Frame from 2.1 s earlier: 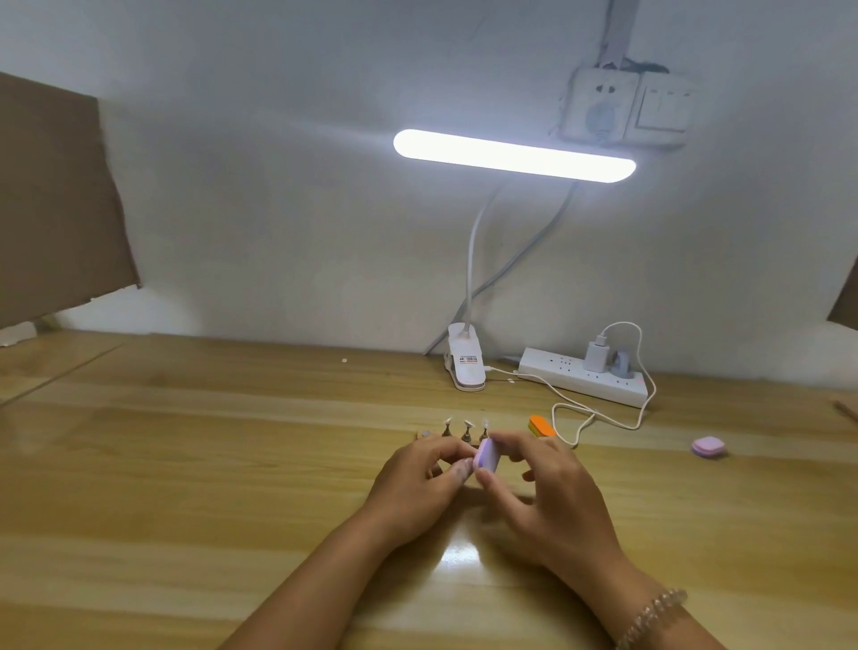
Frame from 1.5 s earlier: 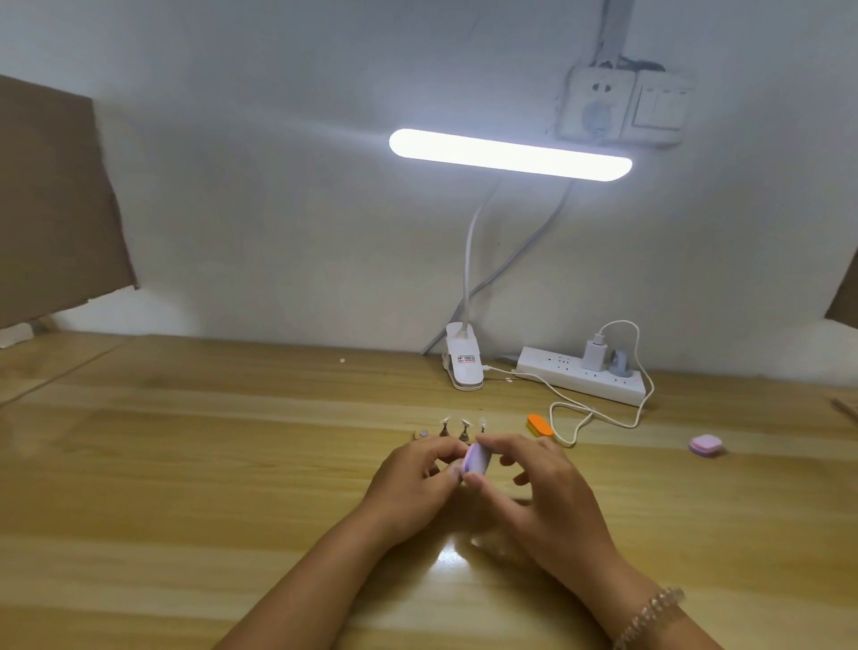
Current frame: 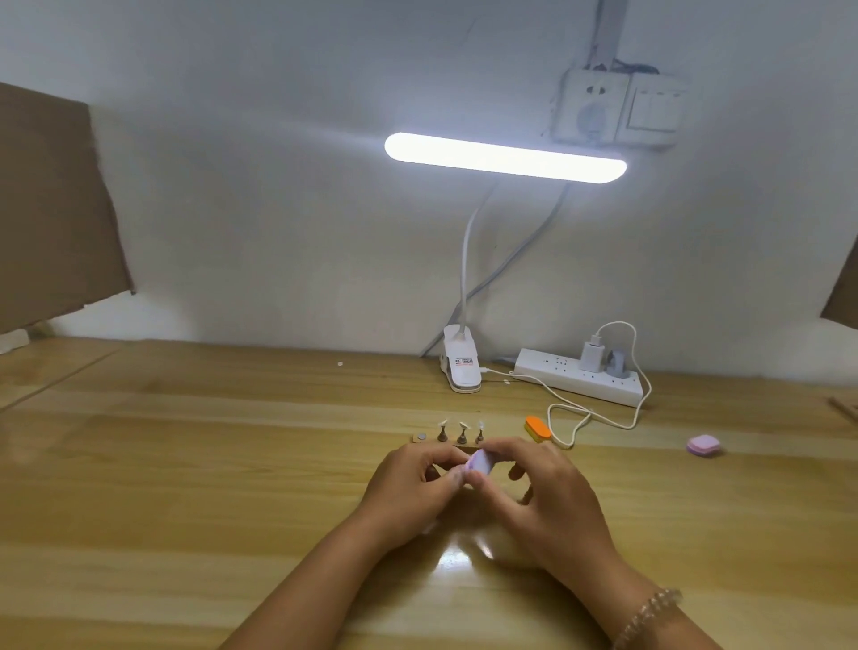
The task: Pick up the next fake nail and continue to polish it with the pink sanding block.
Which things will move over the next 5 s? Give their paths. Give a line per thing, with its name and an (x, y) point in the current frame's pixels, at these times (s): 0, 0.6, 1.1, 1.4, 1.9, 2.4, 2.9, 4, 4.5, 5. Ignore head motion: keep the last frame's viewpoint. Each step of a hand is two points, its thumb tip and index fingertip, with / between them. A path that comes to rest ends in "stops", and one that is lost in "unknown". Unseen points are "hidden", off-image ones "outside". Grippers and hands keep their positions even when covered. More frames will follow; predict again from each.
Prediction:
pink-lilac sanding block: (479, 462) (474, 465) (475, 472) (475, 472) (481, 474) (484, 477) (476, 475) (476, 468) (480, 462) (493, 451)
fake nail on a small stand: hidden hidden hidden hidden hidden (470, 479) hidden hidden (466, 467) (472, 456)
left hand: (467, 466)/(485, 473) (462, 469)/(482, 472) (469, 480)/(479, 481) (475, 487)/(476, 485) (472, 487)/(476, 485) (468, 482)/(476, 478) (464, 476)/(481, 465) (462, 469)/(482, 471) (462, 471)/(481, 467) (465, 462)/(481, 460)
right hand: (470, 476)/(479, 452) (465, 481)/(473, 452) (461, 485)/(471, 463) (463, 486)/(476, 464) (471, 488)/(486, 469) (471, 492)/(486, 474) (465, 494)/(471, 467) (463, 486)/(473, 459) (465, 481)/(474, 450) (477, 475)/(493, 444)

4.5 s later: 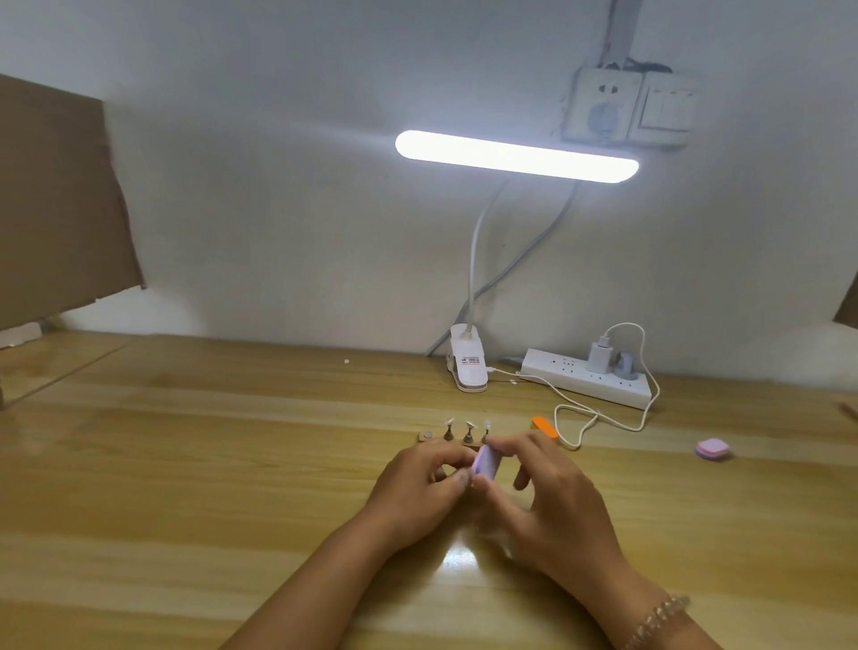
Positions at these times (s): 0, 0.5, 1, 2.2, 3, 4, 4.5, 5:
pink-lilac sanding block: (487, 461) (500, 450) (498, 449) (481, 462) (481, 463) (496, 450) (490, 454) (486, 460)
right hand: (472, 480)/(481, 449) (483, 474)/(500, 444) (484, 468)/(494, 442) (470, 480)/(476, 453) (470, 481)/(480, 452) (488, 463)/(492, 437) (479, 470)/(487, 447) (476, 476)/(485, 455)

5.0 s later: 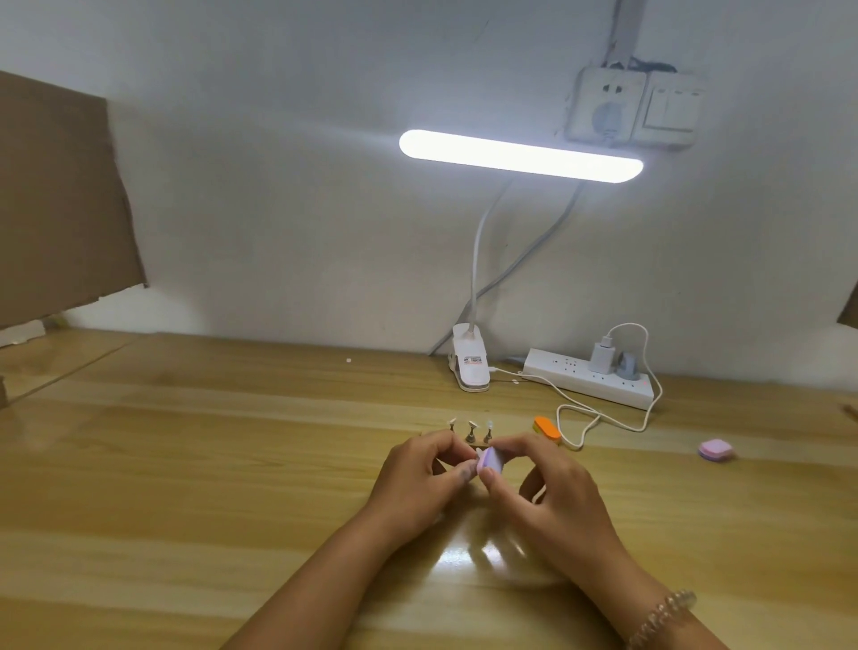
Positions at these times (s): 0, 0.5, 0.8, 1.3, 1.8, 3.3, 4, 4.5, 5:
right hand: (479, 476)/(488, 455) (469, 486)/(481, 459) (473, 480)/(479, 459) (473, 481)/(484, 453) (484, 480)/(501, 451) (474, 483)/(493, 458) (469, 488)/(487, 458) (471, 491)/(488, 462) (480, 472)/(486, 451)

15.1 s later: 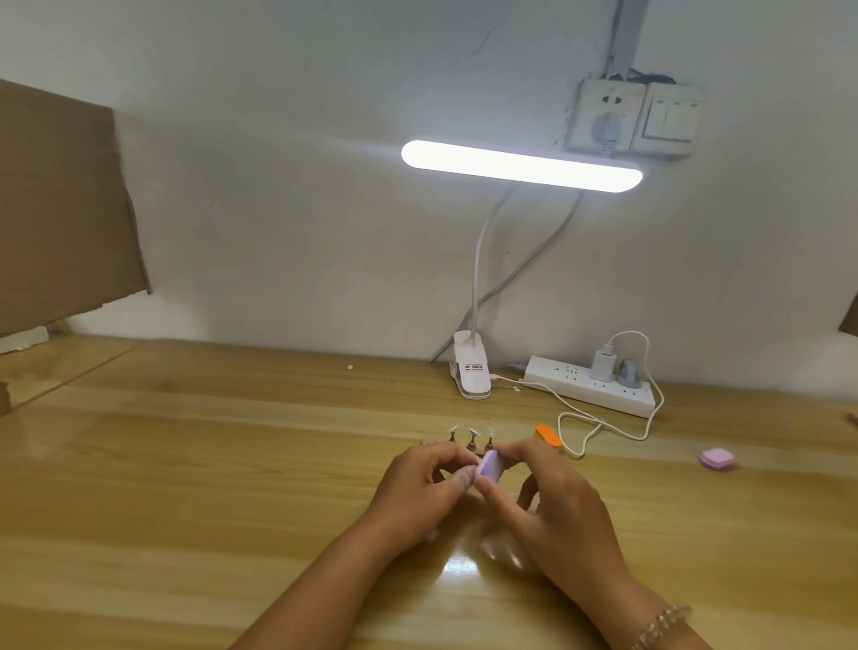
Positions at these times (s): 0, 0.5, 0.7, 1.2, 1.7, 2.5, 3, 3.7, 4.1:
right hand: (477, 486)/(491, 462) (488, 471)/(496, 461) (474, 481)/(486, 459) (471, 491)/(480, 466) (484, 474)/(488, 446) (482, 473)/(493, 454) (470, 487)/(481, 457) (482, 477)/(496, 454) (472, 488)/(482, 460)

